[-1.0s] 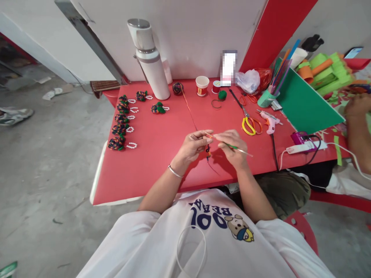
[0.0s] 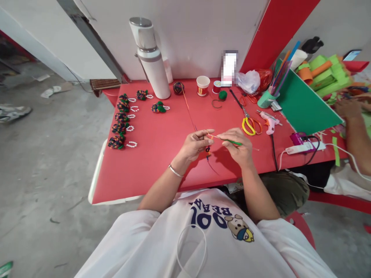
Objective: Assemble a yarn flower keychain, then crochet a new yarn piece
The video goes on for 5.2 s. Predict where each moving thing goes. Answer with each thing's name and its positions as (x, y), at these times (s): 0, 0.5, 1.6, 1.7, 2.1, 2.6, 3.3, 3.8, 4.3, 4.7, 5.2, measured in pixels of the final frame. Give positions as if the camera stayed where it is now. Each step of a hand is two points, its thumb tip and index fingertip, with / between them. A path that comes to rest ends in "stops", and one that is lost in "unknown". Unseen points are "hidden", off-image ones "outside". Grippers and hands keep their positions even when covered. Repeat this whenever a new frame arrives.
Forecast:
green-handled crochet hook: (233, 142) (234, 138) (241, 139) (232, 141) (232, 144) (220, 153) (232, 144) (225, 151) (239, 139) (223, 151) (244, 140)
right hand: (221, 142)/(217, 139) (230, 134)/(224, 136) (235, 138)/(228, 140) (228, 140)/(222, 140) (222, 140)/(217, 139) (211, 148)/(209, 144) (224, 142)/(218, 141) (215, 146)/(211, 141) (233, 137)/(227, 140) (214, 145)/(211, 141) (234, 139)/(229, 140)

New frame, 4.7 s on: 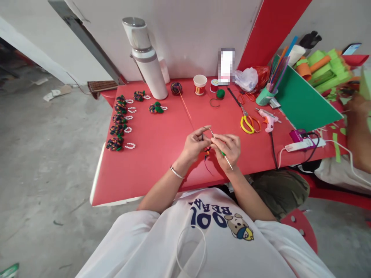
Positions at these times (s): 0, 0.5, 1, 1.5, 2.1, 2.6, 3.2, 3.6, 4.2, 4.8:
green-handled crochet hook: (221, 151) (242, 139) (222, 150) (242, 138) (230, 139) (225, 148) (240, 141) (227, 146) (239, 140) (231, 143)
left hand: (214, 143)/(213, 127) (213, 147)/(216, 135) (215, 144)/(213, 129) (213, 146)/(214, 135) (215, 144)/(215, 131) (215, 139)/(211, 126) (213, 142)/(213, 130) stops
right hand: (212, 145)/(209, 141) (232, 138)/(227, 139) (213, 144)/(211, 140) (233, 136)/(228, 138) (223, 137)/(218, 135) (214, 143)/(211, 139) (231, 140)/(225, 139) (219, 142)/(214, 140) (230, 138)/(224, 139) (221, 140)/(217, 139)

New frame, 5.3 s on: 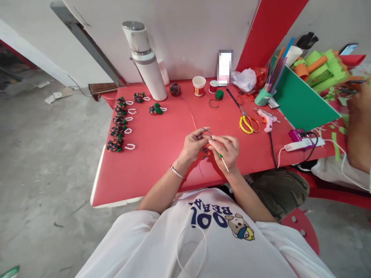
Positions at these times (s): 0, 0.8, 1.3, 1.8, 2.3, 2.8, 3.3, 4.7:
green-handled crochet hook: (218, 152) (227, 144) (229, 146) (229, 141) (228, 146) (237, 137) (230, 141) (231, 147)
left hand: (213, 139)/(210, 130) (213, 144)/(213, 132) (212, 145)/(214, 133) (214, 144)/(214, 134) (213, 143)/(213, 134) (212, 144)/(212, 138) (212, 146)/(215, 135) (212, 144)/(214, 133)
right hand: (210, 146)/(207, 142) (222, 140)/(216, 140) (216, 146)/(212, 141) (225, 138)/(219, 140) (216, 143)/(211, 141) (230, 133)/(225, 139) (223, 138)/(217, 141) (218, 144)/(215, 142)

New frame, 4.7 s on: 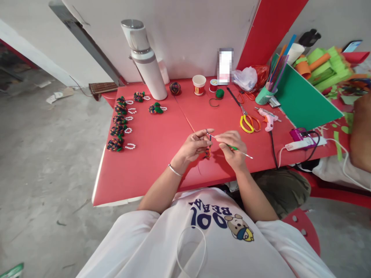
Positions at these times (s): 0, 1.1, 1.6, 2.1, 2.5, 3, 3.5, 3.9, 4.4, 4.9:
green-handled crochet hook: (231, 147) (235, 144) (237, 138) (229, 143) (218, 152) (238, 144) (226, 146) (228, 146) (237, 138) (223, 149)
right hand: (218, 143)/(215, 141) (221, 144)/(217, 139) (232, 136)/(224, 138) (220, 140)/(215, 138) (209, 147)/(207, 142) (225, 145)/(221, 141) (216, 142)/(212, 140) (215, 146)/(211, 140) (230, 138)/(223, 139) (213, 145)/(210, 140)

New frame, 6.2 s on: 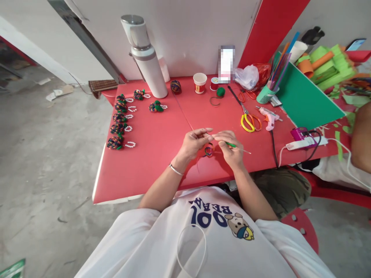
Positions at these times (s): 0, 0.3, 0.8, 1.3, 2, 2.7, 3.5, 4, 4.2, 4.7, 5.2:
green-handled crochet hook: (230, 144) (221, 150) (238, 138) (218, 149) (239, 137) (232, 145) (229, 141) (221, 151) (230, 146) (234, 139) (227, 147)
right hand: (218, 142)/(213, 140) (209, 147)/(207, 142) (228, 139)/(223, 138) (209, 145)/(207, 140) (231, 135)/(225, 137) (219, 144)/(214, 140) (220, 138)/(216, 137) (211, 146)/(208, 141) (218, 146)/(213, 141) (229, 138)/(222, 137) (216, 146)/(212, 141)

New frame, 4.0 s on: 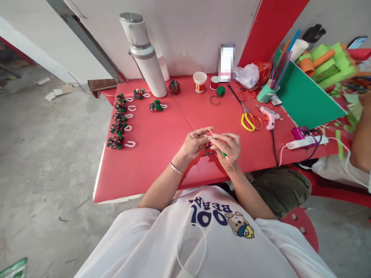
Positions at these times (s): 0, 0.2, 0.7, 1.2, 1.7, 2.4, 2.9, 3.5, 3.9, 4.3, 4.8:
green-handled crochet hook: (221, 150) (230, 145) (234, 139) (228, 146) (238, 137) (220, 151) (238, 137) (222, 149) (240, 136) (226, 143) (228, 144)
left hand: (215, 138)/(213, 129) (214, 139)/(213, 131) (218, 141)/(216, 133) (216, 140)/(215, 131) (216, 142)/(215, 133) (215, 138)/(213, 129) (215, 141)/(214, 134) (216, 140)/(215, 131) (216, 142)/(214, 136) (218, 143)/(214, 138) (216, 136)/(212, 130)
right hand: (211, 145)/(209, 140) (218, 146)/(213, 141) (230, 137)/(223, 136) (216, 145)/(212, 140) (229, 138)/(223, 137) (211, 145)/(209, 141) (230, 136)/(225, 136) (211, 146)/(209, 141) (231, 135)/(225, 136) (217, 141)/(213, 138) (217, 142)/(212, 139)

